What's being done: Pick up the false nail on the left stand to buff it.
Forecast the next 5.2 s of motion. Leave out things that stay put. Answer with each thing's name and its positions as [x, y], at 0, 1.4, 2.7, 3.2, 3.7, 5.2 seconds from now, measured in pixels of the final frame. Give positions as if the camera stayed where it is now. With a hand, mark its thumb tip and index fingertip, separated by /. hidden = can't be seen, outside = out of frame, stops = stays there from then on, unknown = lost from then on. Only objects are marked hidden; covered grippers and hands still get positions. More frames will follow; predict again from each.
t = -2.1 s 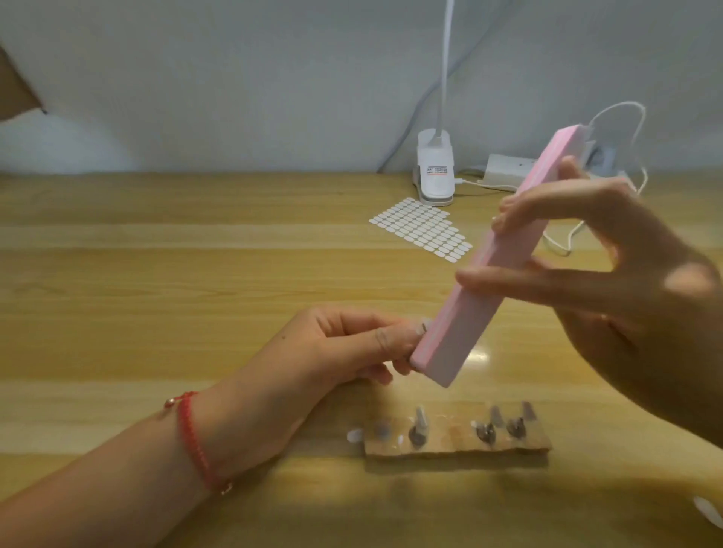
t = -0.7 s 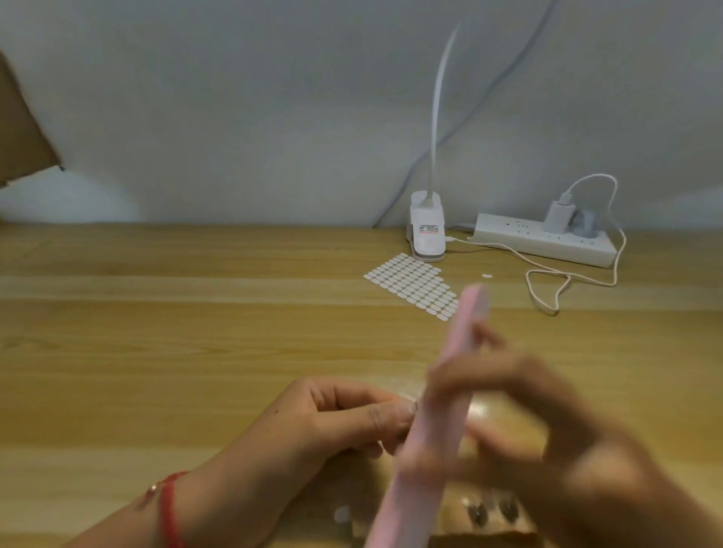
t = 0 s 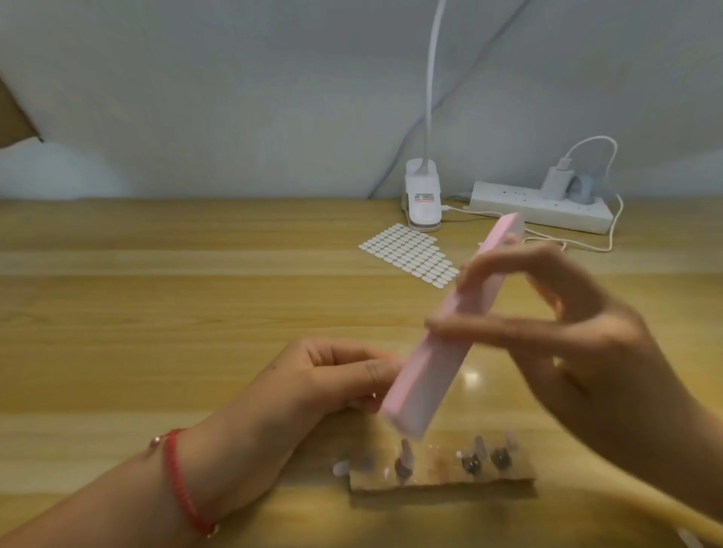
pink nail buffer block: [454, 324] [412, 438] [416, 421] [406, 453] [437, 379] [460, 331]
wide false nail on metal stand: hidden [397, 370] [406, 364] hidden hidden [406, 350]
left hand: [407, 379]/[419, 396] [412, 386]/[417, 394] [398, 376]/[418, 385] [410, 394]/[423, 399] [439, 415]/[439, 391] [417, 365]/[420, 340]
right hand: [479, 326]/[431, 322] [429, 429]/[391, 413] [464, 350]/[404, 357] [424, 428]/[383, 391] [507, 303]/[444, 300] [495, 318]/[437, 327]

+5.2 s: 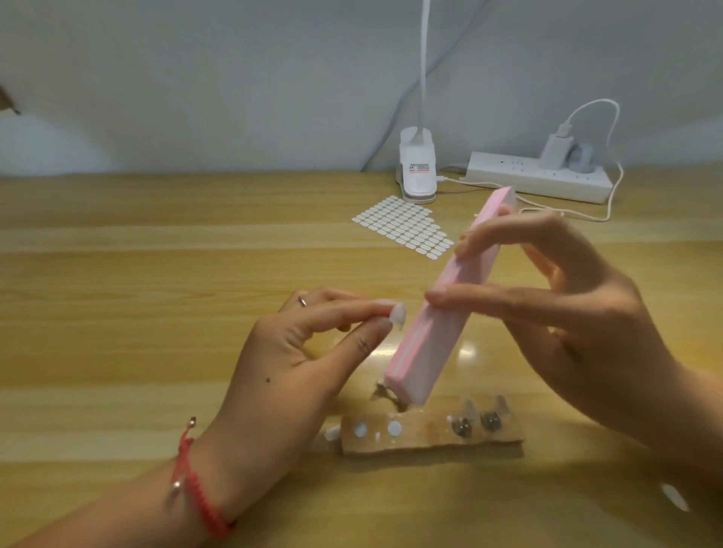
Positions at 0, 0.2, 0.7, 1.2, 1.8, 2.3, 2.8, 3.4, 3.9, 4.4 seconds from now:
pink nail buffer block: [452, 296] [415, 359] [494, 265] [493, 284] [493, 284] [499, 274] [426, 313] [415, 315] [425, 311] [428, 304]
wide false nail on metal stand: [396, 315] [378, 300] [333, 265] [338, 274] [339, 275] [346, 281] hidden hidden hidden hidden
narrow translucent false nail: hidden hidden [379, 385] [382, 391] [387, 399] [395, 408] stops
left hand: [407, 330]/[411, 305] [427, 354]/[425, 325] [340, 275]/[350, 258] [333, 284]/[346, 261] [334, 280]/[346, 269] [344, 289]/[355, 268] [409, 340]/[395, 307] [413, 335]/[397, 292] [416, 328]/[402, 285] [396, 343]/[393, 302]
right hand: [488, 284]/[428, 292] [435, 342]/[390, 351] [516, 281]/[473, 243] [365, 392]/[316, 333] [386, 419]/[328, 396] [486, 287]/[459, 250] [440, 332]/[396, 298] [442, 330]/[392, 294] [438, 329]/[389, 292] [437, 321]/[387, 290]

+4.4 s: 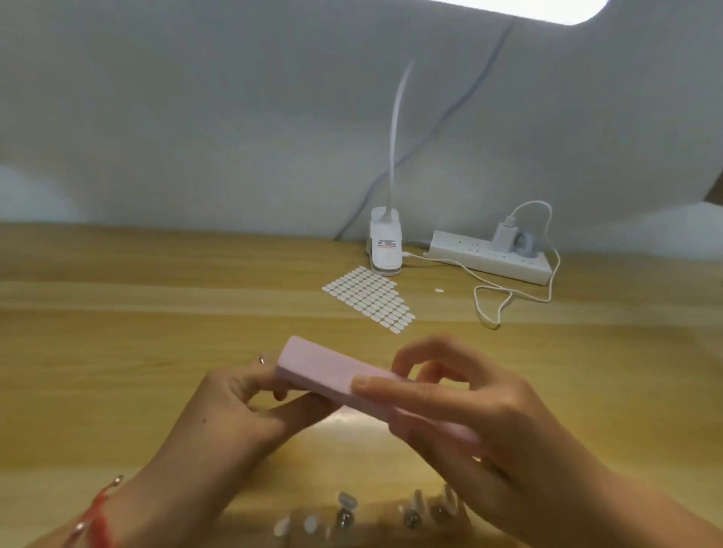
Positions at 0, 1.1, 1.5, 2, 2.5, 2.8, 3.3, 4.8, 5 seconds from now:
pink nail buffer block: [382, 395] [359, 406] [387, 396] [382, 393] [392, 393] [378, 404] [355, 436] [429, 354] [427, 356]
wide false nail on metal stand: hidden hidden hidden hidden [321, 394] [336, 419] hidden [299, 472] [295, 490]
left hand: [349, 437]/[351, 388] [387, 464]/[379, 407] [349, 426]/[359, 378] [373, 439]/[376, 397] [315, 407]/[354, 396] [338, 431]/[365, 431] [352, 457]/[372, 441] [312, 491]/[313, 473] [310, 519]/[303, 467]
right hand: [390, 412]/[346, 379] [378, 419]/[342, 381] [399, 413]/[364, 376] [396, 409]/[363, 365] [414, 389]/[367, 391] [386, 403]/[351, 409] [375, 433]/[331, 456] [443, 358]/[424, 328] [444, 359]/[423, 328]

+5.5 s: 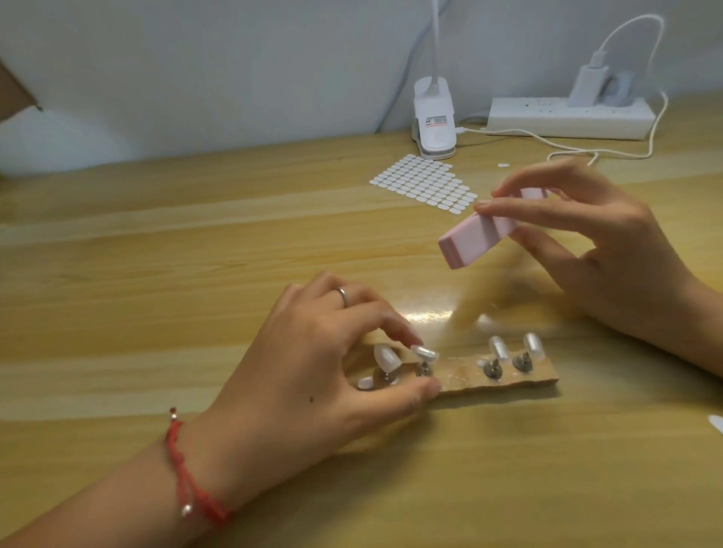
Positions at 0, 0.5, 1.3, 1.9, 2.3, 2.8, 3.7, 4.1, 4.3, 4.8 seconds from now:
pink nail buffer block: [495, 226] [507, 207] [437, 283] [467, 238] [418, 302] [418, 305] [504, 192] [480, 199] [503, 167] [456, 239]
small metal nail stand: [425, 369] [430, 288] hidden hidden hidden hidden [402, 250] [412, 262] [418, 268] hidden
narrow translucent false nail: [424, 353] [432, 277] hidden hidden hidden hidden [402, 241] [414, 251] [420, 256] hidden
left hand: [447, 390]/[422, 348] [452, 306]/[451, 285] [418, 297]/[451, 273] [415, 278]/[444, 250] [421, 292]/[453, 252] [429, 300]/[451, 265] [411, 269]/[421, 253] [416, 280]/[438, 271] [427, 282]/[436, 280] [418, 283]/[441, 277]
right hand: [515, 226]/[488, 195] [524, 212]/[506, 166] [485, 255]/[423, 244] [482, 242]/[442, 210] [468, 274]/[412, 251] [466, 273]/[405, 260] [519, 203]/[494, 147] [478, 229]/[445, 220] [506, 196]/[468, 180] [476, 244]/[427, 240]

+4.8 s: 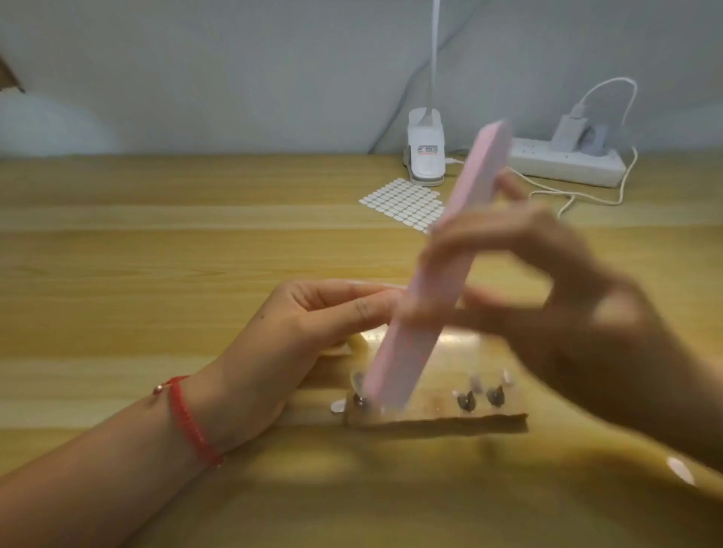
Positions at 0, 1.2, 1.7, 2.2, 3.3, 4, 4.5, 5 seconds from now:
pink nail buffer block: [441, 268] [431, 279] [406, 334] [443, 261] [452, 251] [481, 242] [485, 278] [485, 278]
small metal nail stand: hidden hidden hidden hidden [401, 291] [355, 248] [317, 237] [383, 271]
narrow translucent false nail: hidden [401, 285] [397, 282] hidden [404, 277] [251, 501] [313, 393] [383, 271]
left hand: [401, 309]/[424, 303] [391, 304]/[405, 316] [386, 298]/[401, 318] [389, 309]/[410, 322] [389, 301]/[410, 311] [366, 255]/[382, 258] [321, 235]/[336, 237] [378, 279]/[400, 268]
right hand: [460, 274]/[413, 266] [446, 295]/[414, 263] [424, 333]/[376, 331] [466, 259]/[415, 253] [468, 265]/[424, 260] [499, 244]/[457, 225] outside [449, 335]/[399, 282]

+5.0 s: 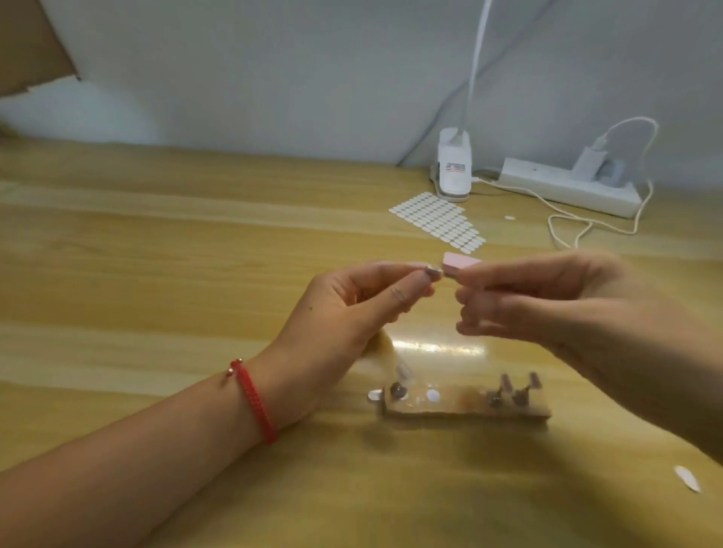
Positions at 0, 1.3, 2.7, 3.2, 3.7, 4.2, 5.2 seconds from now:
pink nail buffer block: [465, 262] [465, 262] [465, 262] [465, 262] [465, 262] [465, 262] [502, 277]
small metal nail stand: [430, 275] [452, 315] hidden hidden hidden hidden hidden
narrow translucent false nail: [445, 272] [466, 313] [471, 326] [469, 320] [467, 314] [465, 308] [424, 286]
left hand: [429, 281]/[444, 274] [457, 325]/[460, 311] [479, 335]/[480, 316] [481, 336]/[481, 312] [471, 331]/[486, 321] [474, 318]/[474, 306] [422, 302]/[430, 288]
right hand: [506, 330]/[459, 283] [497, 334]/[482, 315] [482, 328]/[437, 265] [479, 338]/[437, 265] [492, 338]/[445, 262] [497, 292]/[472, 219] [491, 292]/[469, 235]

